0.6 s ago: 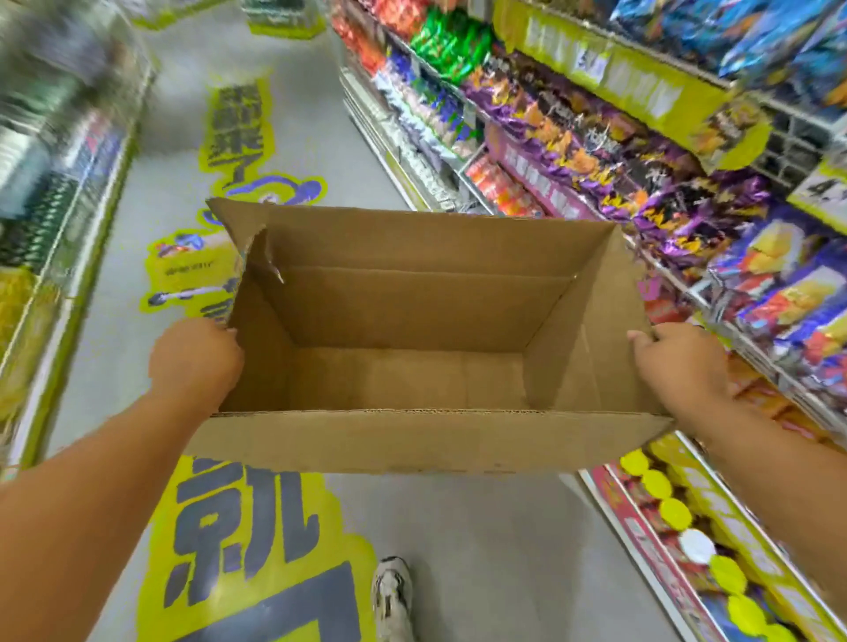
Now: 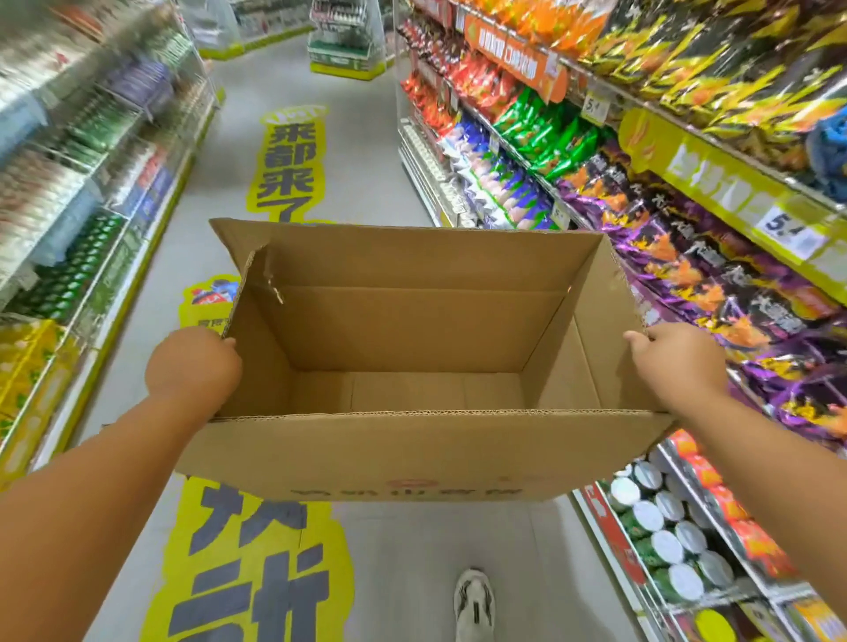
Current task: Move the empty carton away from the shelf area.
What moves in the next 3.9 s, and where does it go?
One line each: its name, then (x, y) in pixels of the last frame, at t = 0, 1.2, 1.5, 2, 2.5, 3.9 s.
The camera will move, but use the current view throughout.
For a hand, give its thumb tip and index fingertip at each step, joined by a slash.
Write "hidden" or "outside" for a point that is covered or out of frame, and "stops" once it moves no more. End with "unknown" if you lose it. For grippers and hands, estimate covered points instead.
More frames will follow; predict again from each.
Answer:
open brown cardboard carton: (423, 357) (327, 83) (324, 68) (301, 39) (299, 32) (349, 81)
left hand: (228, 341)/(216, 365) (232, 77)/(226, 88) (240, 60)/(234, 69) (234, 32)/(227, 40) (243, 22)/(237, 30) (312, 81)/(311, 87)
right hand: (634, 337)/(650, 367) (417, 65)/(422, 76) (400, 51)/(405, 60) (364, 24)/(369, 32) (353, 21)/(357, 28) (385, 79)/(386, 85)

